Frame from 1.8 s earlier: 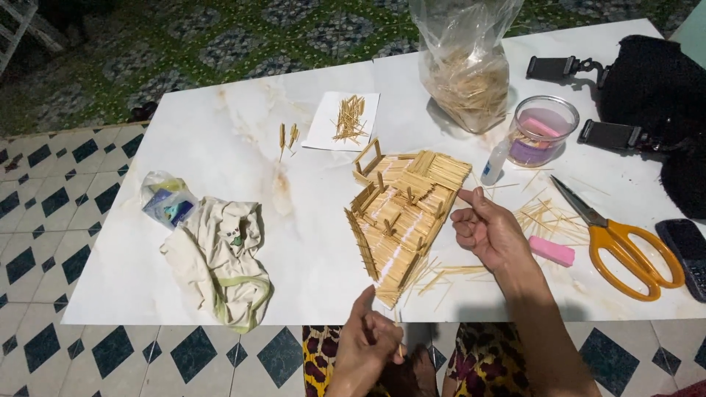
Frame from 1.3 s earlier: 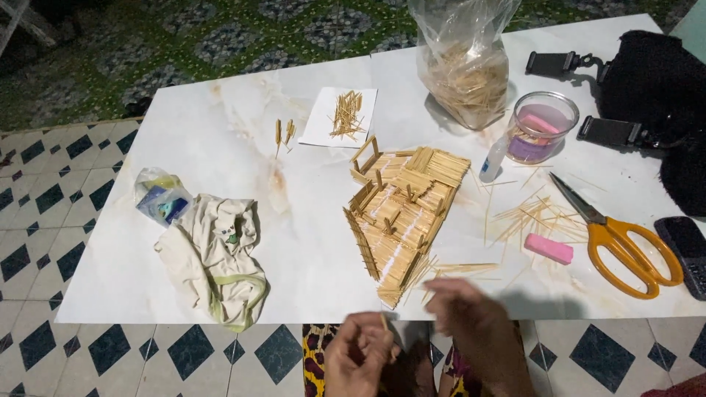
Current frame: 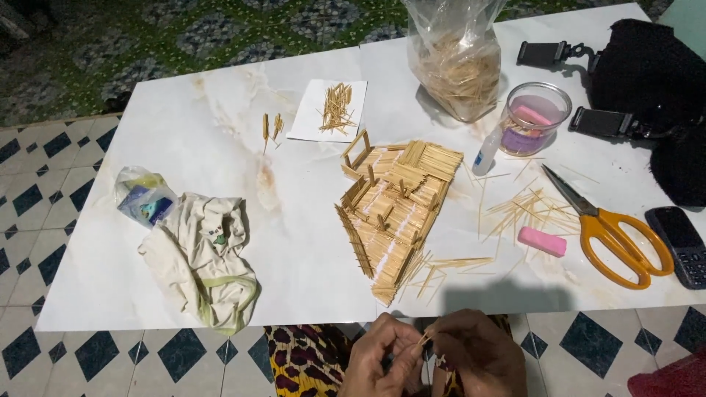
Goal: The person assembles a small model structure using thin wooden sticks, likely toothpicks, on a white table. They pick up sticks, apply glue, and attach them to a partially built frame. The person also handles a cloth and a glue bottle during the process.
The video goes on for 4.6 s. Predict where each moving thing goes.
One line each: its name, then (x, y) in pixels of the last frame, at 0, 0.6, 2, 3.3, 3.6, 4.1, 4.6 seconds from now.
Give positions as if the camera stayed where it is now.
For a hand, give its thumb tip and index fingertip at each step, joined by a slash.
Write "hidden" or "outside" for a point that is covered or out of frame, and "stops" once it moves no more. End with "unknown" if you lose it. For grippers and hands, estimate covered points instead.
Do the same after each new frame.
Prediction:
thin wooden toothpick piece: (422, 339) (411, 334) (411, 331) (397, 324) (398, 318) (412, 314) (409, 313)
left hand: (417, 342)/(422, 345) (404, 336)/(411, 340) (407, 337)/(409, 341) (391, 329)/(396, 336) (385, 321)/(391, 325) (370, 303)/(371, 305) (368, 300)/(372, 303)
right hand: (435, 332)/(434, 332) (419, 325)/(424, 326) (421, 323)/(425, 312) (406, 315)/(410, 309) (412, 310)/(410, 308) (423, 301)/(426, 295) (424, 304)/(427, 301)

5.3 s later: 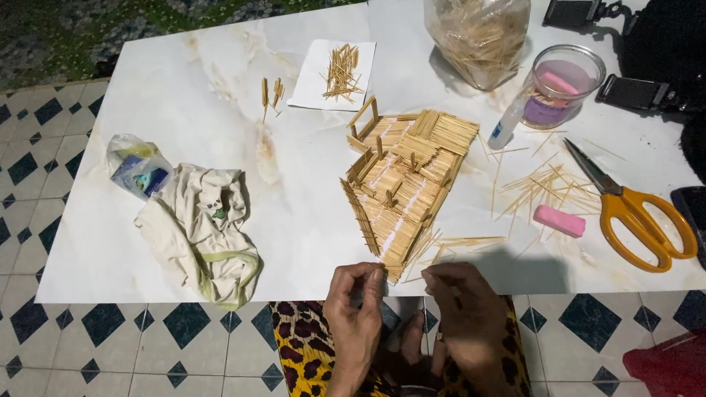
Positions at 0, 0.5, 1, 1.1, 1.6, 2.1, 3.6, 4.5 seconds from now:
thin wooden toothpick piece: (414, 279) (396, 261) (385, 254) (385, 254) hidden hidden hidden hidden
thin wooden toothpick piece: hidden hidden hidden hidden hidden (389, 256) (407, 192) (398, 195)
left hand: (376, 275)/(381, 272) (370, 269)/(371, 266) (361, 268)/(361, 267) (359, 267)/(357, 266) (355, 265)/(354, 265) (366, 264)/(370, 261) (309, 240)/(312, 242) (313, 241)/(313, 239)
right hand: (431, 279)/(431, 278) (411, 258)/(405, 259) (399, 247)/(392, 247) (401, 247)/(394, 247) (420, 217)/(421, 216) (415, 244)/(412, 249) (413, 192)/(412, 195) (412, 192)/(405, 210)

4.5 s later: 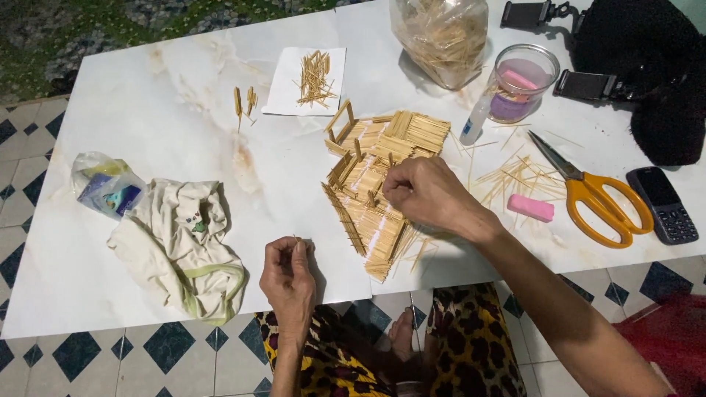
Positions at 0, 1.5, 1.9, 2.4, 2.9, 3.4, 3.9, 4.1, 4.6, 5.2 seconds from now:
short wooden toothpick piece: (296, 236) (296, 237) (296, 238) (410, 290) (452, 294) (422, 156) (402, 153) (405, 157) stops
left hand: (300, 246)/(300, 244) (298, 245)/(299, 246) (298, 246)/(299, 246) (406, 297)/(403, 291) (452, 301)/(425, 273) (309, 251)/(291, 234) stops
right hand: (394, 190)/(388, 208) (392, 191)/(388, 207) (424, 170)/(416, 163) (419, 302)/(418, 292) (465, 282)/(467, 288) (430, 160)/(425, 162) (409, 149)/(404, 153) (412, 151)/(405, 154) (405, 149)/(404, 152) (412, 151)/(405, 155)

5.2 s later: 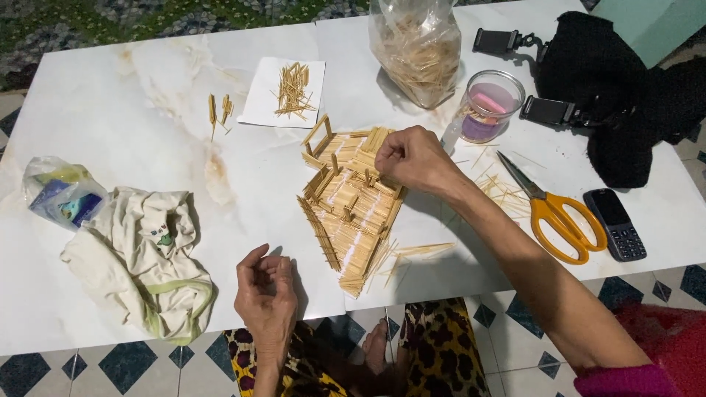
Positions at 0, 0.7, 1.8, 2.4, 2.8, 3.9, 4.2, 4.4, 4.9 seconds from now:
left hand: (283, 263)/(267, 249) (282, 264)/(267, 250) (287, 261)/(271, 249) (288, 262)/(271, 249) (299, 234)/(291, 214) (360, 172)/(369, 168) stops

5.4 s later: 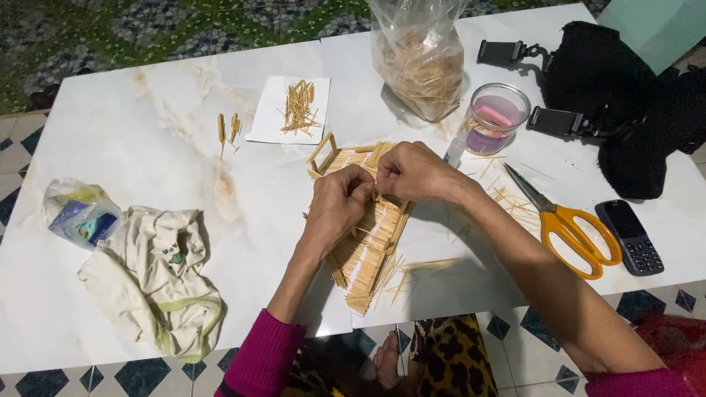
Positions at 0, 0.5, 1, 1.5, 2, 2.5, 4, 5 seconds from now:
left hand: (368, 188)/(374, 187) (370, 187)/(375, 188) (370, 188)/(374, 189) (370, 188)/(374, 189) (370, 188)/(376, 184) (373, 188)/(378, 185) (270, 354)/(258, 329) (288, 312)/(272, 279)
right hand: (383, 187)/(388, 193) (390, 190)/(392, 196) (389, 189)/(391, 196) (395, 189)/(392, 196) (391, 191)/(396, 196) (391, 190)/(396, 198) (478, 281)/(470, 281) (472, 282)/(463, 272)

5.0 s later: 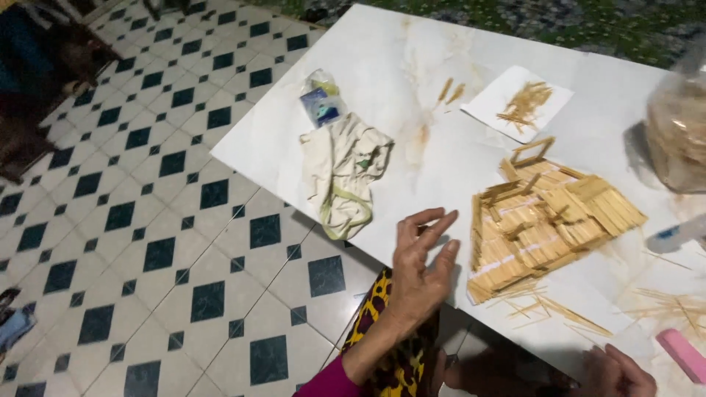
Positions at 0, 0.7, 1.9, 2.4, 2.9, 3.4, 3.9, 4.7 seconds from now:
left hand: (455, 243)/(455, 213) (512, 231)/(529, 207) (455, 240)/(452, 206) (459, 245)/(455, 210) (469, 259)/(459, 217) (479, 267)/(470, 223) (461, 276)/(462, 272) (456, 181)/(458, 165)
right hand: (608, 363)/(602, 349) (610, 360)/(606, 352) (655, 255)/(635, 248) (645, 242)/(629, 237) (644, 235)/(630, 233) (666, 237)/(640, 233) outside (652, 233)/(689, 228)

